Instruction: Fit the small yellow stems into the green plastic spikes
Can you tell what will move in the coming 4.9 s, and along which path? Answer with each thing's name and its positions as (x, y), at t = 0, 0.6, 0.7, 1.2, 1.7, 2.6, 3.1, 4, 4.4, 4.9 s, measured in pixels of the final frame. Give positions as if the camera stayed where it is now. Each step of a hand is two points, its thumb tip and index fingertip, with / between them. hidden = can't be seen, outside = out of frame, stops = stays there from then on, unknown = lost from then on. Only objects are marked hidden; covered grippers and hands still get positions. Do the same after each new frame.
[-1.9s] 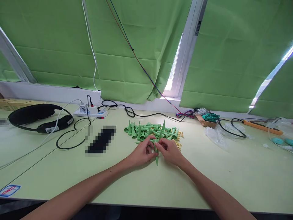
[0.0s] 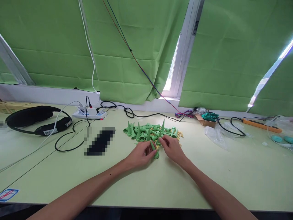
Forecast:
green plastic spike: (154, 150) (152, 146) (152, 146) (152, 146) (151, 146) stops
left hand: (157, 150)/(156, 151) (153, 148)/(150, 149) (153, 147)/(151, 148) (153, 147)/(154, 144) (152, 146)/(153, 143) (153, 143)/(154, 144) (153, 142)/(154, 141) (153, 143)/(153, 137) (151, 139)/(149, 137) (151, 140)/(150, 139)
right hand: (160, 138)/(164, 145) (162, 138)/(165, 144) (162, 138)/(165, 144) (163, 144)/(162, 145) (159, 147)/(157, 145) (157, 151)/(155, 141) (157, 151)/(156, 142) (157, 151)/(155, 142) (157, 150)/(156, 143) (157, 150)/(156, 140)

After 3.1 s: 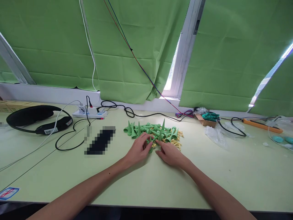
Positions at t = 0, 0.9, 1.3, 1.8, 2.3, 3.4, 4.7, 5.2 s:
left hand: (153, 142)/(155, 140) (153, 142)/(153, 136) (151, 139)/(149, 137) (151, 139)/(150, 139) (152, 140)/(150, 139) (148, 138)/(147, 136) (153, 144)/(153, 147) (153, 143)/(152, 147)
right hand: (157, 151)/(156, 141) (157, 150)/(155, 141) (157, 150)/(156, 142) (157, 150)/(157, 139) (157, 150)/(156, 141) (159, 149)/(157, 145) (160, 144)/(159, 145) (157, 146)/(157, 148)

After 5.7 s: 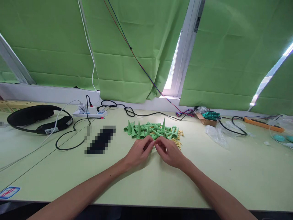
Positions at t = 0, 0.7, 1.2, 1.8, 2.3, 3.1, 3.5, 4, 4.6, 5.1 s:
left hand: (154, 143)/(152, 147) (153, 142)/(151, 148) (153, 142)/(152, 148) (153, 142)/(151, 148) (153, 140)/(149, 148) (151, 139)/(148, 135) (153, 142)/(149, 145) (153, 146)/(149, 149) stops
right hand: (157, 145)/(156, 147) (156, 146)/(155, 147) (157, 144)/(156, 145) (158, 143)/(156, 145) (157, 143)/(156, 143) (160, 139)/(159, 141) stops

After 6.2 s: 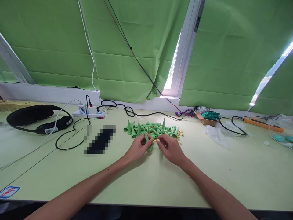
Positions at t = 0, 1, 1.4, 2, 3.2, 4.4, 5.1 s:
right hand: (158, 142)/(157, 143) (158, 143)/(157, 144) (157, 143)/(156, 144) (157, 144)/(155, 145) (156, 146)/(155, 149) (156, 146)/(158, 152) (157, 144)/(160, 151)

